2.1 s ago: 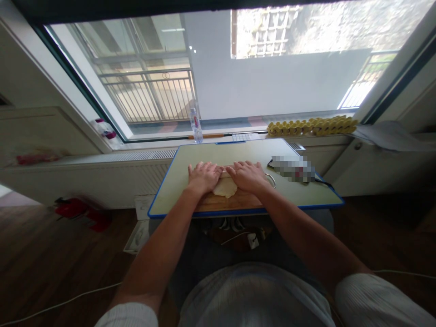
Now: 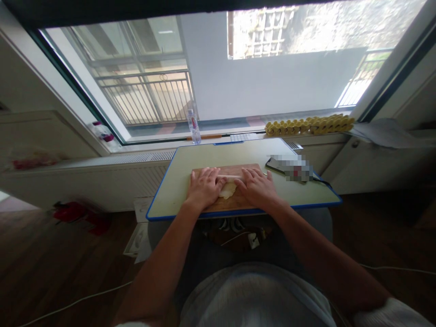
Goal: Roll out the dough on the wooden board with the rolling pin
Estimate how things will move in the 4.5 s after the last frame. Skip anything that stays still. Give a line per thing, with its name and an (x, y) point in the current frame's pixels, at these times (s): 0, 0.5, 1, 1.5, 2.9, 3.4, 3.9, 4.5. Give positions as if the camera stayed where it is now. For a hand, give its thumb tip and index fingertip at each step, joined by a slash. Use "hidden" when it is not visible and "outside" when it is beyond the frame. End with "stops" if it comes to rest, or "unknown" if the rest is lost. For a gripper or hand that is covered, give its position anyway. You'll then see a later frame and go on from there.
wooden rolling pin: (230, 177) (229, 184) (228, 189) (226, 177) (230, 183) (229, 180) (229, 190) (241, 168)
left hand: (224, 177)/(220, 170) (224, 190)/(218, 176) (223, 200)/(217, 182) (227, 182)/(220, 170) (229, 193)/(219, 175) (228, 185)/(219, 172) (224, 205)/(220, 189) (223, 182)/(221, 177)
right hand: (236, 179)/(241, 170) (236, 190)/(242, 175) (234, 203)/(240, 182) (231, 175)/(237, 169) (234, 187)/(239, 176) (232, 179)/(238, 171) (238, 197)/(239, 184) (244, 172)/(246, 169)

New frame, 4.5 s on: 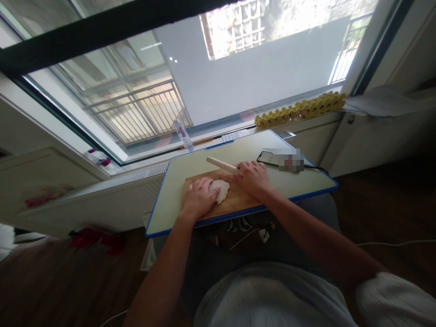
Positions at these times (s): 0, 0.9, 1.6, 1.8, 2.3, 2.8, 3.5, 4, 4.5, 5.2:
wooden rolling pin: (231, 169) (232, 171) (232, 171) (231, 170) (218, 179) (223, 187) (226, 186) (227, 182) (229, 191) (230, 187)
left hand: (216, 187)/(214, 182) (215, 182)/(209, 179) (216, 196)/(220, 191) (211, 199)/(206, 189) (205, 190)/(202, 187) (205, 189)/(207, 182) (209, 195)/(208, 184) (212, 184)/(209, 179) (214, 204)/(206, 189) (212, 191)/(207, 181)
right hand: (235, 173)/(237, 169) (235, 174)/(237, 171) (236, 174)/(236, 171) (235, 174)/(236, 170) (228, 182)/(228, 177) (243, 187)/(241, 179) (244, 186)/(244, 173) (236, 182)/(243, 167) (245, 202)/(250, 180) (240, 196)/(247, 176)

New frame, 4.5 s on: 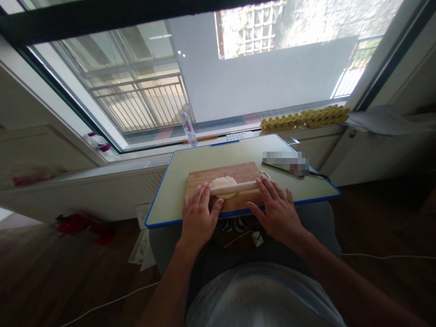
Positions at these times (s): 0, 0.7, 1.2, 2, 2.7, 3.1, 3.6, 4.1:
wooden rolling pin: (234, 188) (235, 185) (231, 183) (231, 185) (229, 181) (228, 180) (228, 174) (229, 180)
left hand: (219, 200)/(211, 184) (218, 187)/(212, 176) (214, 169)/(212, 167) (218, 174)/(216, 173) (222, 166)/(219, 167) (222, 167)/(219, 167) (217, 156)/(214, 162) (220, 166)/(218, 167)
right hand: (250, 201)/(256, 180) (246, 194)/(253, 176) (241, 178)/(244, 175) (239, 178)/(242, 175) (238, 169)/(238, 170) (236, 168)/(237, 169) (235, 161)/(236, 163) (236, 169)/(236, 169)

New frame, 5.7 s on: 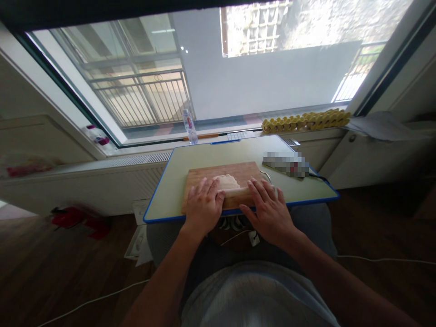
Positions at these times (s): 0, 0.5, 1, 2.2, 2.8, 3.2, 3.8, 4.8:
wooden rolling pin: (236, 193) (234, 183) (235, 183) (233, 181) (230, 176) (228, 174) (229, 177) (228, 173)
left hand: (223, 191)/(219, 179) (223, 172)/(222, 167) (223, 175)/(223, 170) (225, 174)/(224, 170) (221, 167)/(219, 165) (221, 165)/(220, 163) (221, 170)/(219, 167) (221, 165)/(221, 165)
right hand: (243, 204)/(247, 182) (239, 181)/(246, 169) (239, 186)/(246, 173) (240, 181)/(246, 172) (234, 168)/(236, 166) (233, 166)/(233, 165) (235, 170)/(239, 168) (233, 164)/(234, 168)

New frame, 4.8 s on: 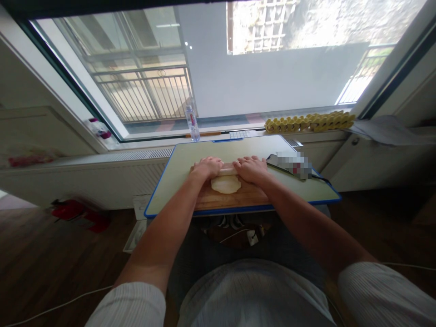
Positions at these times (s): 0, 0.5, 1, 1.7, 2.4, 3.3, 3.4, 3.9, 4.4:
wooden rolling pin: (230, 172) (236, 181) (237, 181) (237, 184) (237, 188) (234, 186) (233, 183) (235, 186) (234, 178)
left hand: (223, 163)/(223, 163) (227, 181)/(222, 169) (228, 180)/(222, 169) (228, 186)/(221, 172) (227, 201)/(220, 182) (228, 198)/(217, 180) (228, 192)/(216, 175) (229, 196)/(216, 177) (226, 179)/(217, 168)
right hand: (235, 163)/(236, 166) (242, 184)/(246, 171) (240, 186)/(246, 171) (240, 192)/(247, 176) (241, 201)/(247, 181) (241, 190)/(245, 174) (238, 184)/(244, 170) (241, 191)/(246, 175) (239, 180)/(245, 167)

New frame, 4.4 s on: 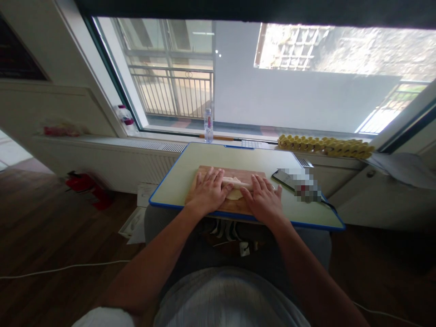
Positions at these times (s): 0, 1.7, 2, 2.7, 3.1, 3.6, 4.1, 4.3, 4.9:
wooden rolling pin: (239, 184) (234, 168) (232, 171) (228, 168) (231, 173) (232, 169) (229, 167) (232, 171) (231, 166)
right hand: (244, 187)/(252, 176) (235, 173)/(240, 162) (236, 170)/(238, 163) (236, 163)/(241, 158) (237, 180)/(240, 168) (238, 172)/(242, 164) (236, 160)/(240, 157) (239, 176)/(240, 166) (233, 168)/(239, 160)

